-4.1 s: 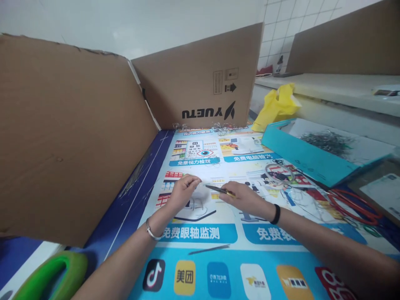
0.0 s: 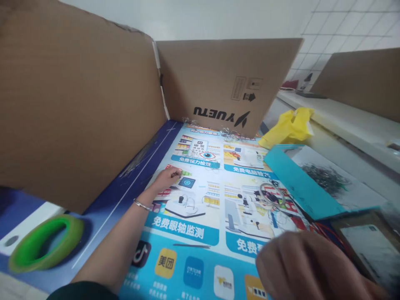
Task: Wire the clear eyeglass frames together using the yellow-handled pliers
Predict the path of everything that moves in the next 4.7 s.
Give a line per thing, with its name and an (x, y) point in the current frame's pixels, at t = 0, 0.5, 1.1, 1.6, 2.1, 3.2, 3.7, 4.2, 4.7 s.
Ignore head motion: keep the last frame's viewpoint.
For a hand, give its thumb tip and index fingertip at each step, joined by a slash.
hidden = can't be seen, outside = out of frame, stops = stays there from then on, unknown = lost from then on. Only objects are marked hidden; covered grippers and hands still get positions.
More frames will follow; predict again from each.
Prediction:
clear eyeglass frame with thin wire: (182, 178) (179, 181) (179, 181) (170, 181) (167, 181) (168, 182) (168, 181) (169, 181) (179, 182)
left hand: (178, 177)/(181, 177) (178, 181)/(179, 181) (176, 179)/(176, 182) (166, 179)/(167, 182) (163, 177)/(165, 180) (165, 178)/(166, 181) (166, 178)/(165, 179) (168, 180)/(166, 179) (176, 179)/(176, 179)
right hand: outside (221, 197)/(221, 192) stops

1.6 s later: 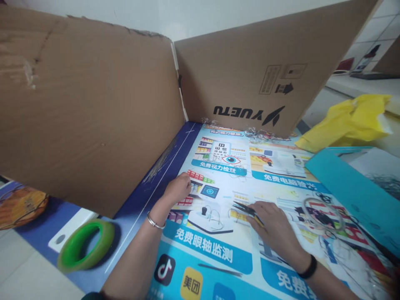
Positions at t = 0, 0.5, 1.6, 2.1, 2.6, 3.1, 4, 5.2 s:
clear eyeglass frame with thin wire: (192, 188) (188, 189) (190, 189) (189, 188) (190, 188) (201, 190) (229, 217) (231, 216)
left hand: (187, 186)/(188, 189) (184, 184)/(186, 188) (186, 185)/(187, 188) (187, 185)/(186, 186) (189, 187)/(187, 186) (198, 187)/(198, 187) (229, 217)/(228, 219) (230, 218)/(230, 219)

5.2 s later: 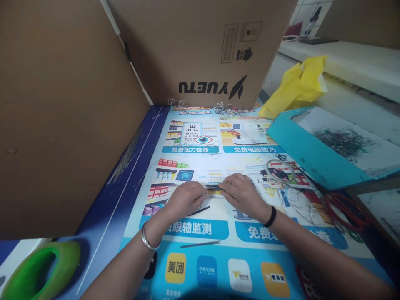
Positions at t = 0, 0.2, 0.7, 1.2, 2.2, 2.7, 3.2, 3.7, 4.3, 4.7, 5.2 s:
clear eyeglass frame with thin wire: (208, 194) (201, 191) (194, 191) (191, 193) (196, 197) stops
left hand: (207, 196)/(207, 196) (198, 188)/(200, 190) (190, 184)/(192, 185) (184, 187)/(188, 184) (196, 202)/(199, 182) (191, 199)/(199, 185) (191, 195)/(198, 185) (190, 193)/(195, 183) stops
right hand: (225, 192)/(219, 187) (225, 191)/(220, 187) (227, 190)/(222, 184) (226, 189)/(222, 183) (226, 190)/(222, 183) (225, 189)/(222, 183) (222, 194)/(219, 187) (214, 203)/(218, 188) (275, 173)/(274, 178) (286, 181)/(281, 184) (304, 176)/(304, 180)

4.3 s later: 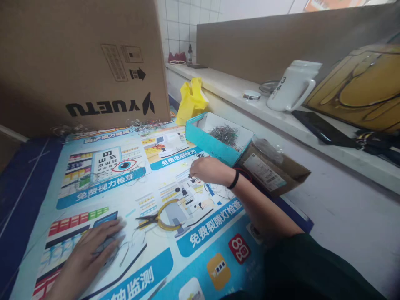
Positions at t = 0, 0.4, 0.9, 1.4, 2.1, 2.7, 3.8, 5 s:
right hand: (195, 175)/(196, 179) (206, 176)/(205, 179) (213, 168)/(214, 171) (212, 169)/(207, 166) (211, 165)/(207, 162) (232, 183)/(230, 185) (232, 172)/(229, 175) (230, 175)/(229, 177)

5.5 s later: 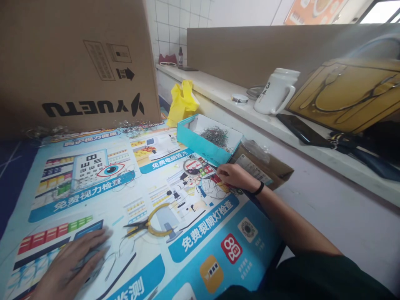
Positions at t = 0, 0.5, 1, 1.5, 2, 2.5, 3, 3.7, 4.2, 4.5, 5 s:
thin piece of wire: hidden (209, 180) (214, 173) (165, 207) (189, 186) (223, 179) hidden hidden hidden hidden (209, 173)
left hand: (100, 254)/(109, 235) (102, 254)/(111, 236) (102, 255)/(111, 236) (98, 247)/(107, 236) (116, 252)/(122, 243) (112, 257)/(114, 246) (115, 259)/(118, 248) (118, 258)/(121, 247) (115, 260)/(120, 247) (116, 259)/(121, 247) (119, 258)/(122, 247)
right hand: (223, 175)/(219, 177) (212, 178)/(212, 182) (216, 172)/(216, 175) (168, 207)/(171, 206) (192, 190)/(193, 190) (230, 183)/(229, 187) (222, 182)/(223, 185) (222, 183)/(225, 185) (227, 185)/(229, 185) (225, 180)/(226, 182) (210, 182)/(210, 174)

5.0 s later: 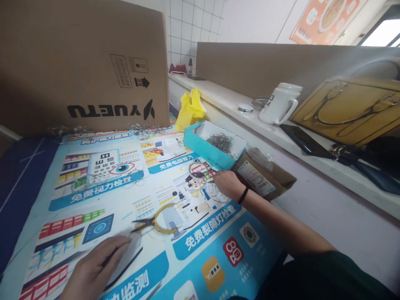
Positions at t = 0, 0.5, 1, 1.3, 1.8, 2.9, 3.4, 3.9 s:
thin piece of wire: (213, 178) (220, 179) (215, 182) (210, 183) (189, 205) (180, 203) (161, 204) (127, 200)
left hand: (126, 251)/(129, 242) (127, 251)/(129, 241) (125, 250)/(129, 241) (126, 251)/(128, 240) (179, 213)/(183, 212) (179, 201)/(178, 208) (156, 203)/(158, 208) (120, 204)/(126, 203)
right hand: (214, 186)/(214, 178) (222, 174)/(223, 180) (219, 182)/(218, 181) (214, 185)/(213, 185) (199, 205)/(195, 203) (218, 194)/(216, 195) (168, 203)/(166, 209) (134, 200)/(132, 204)

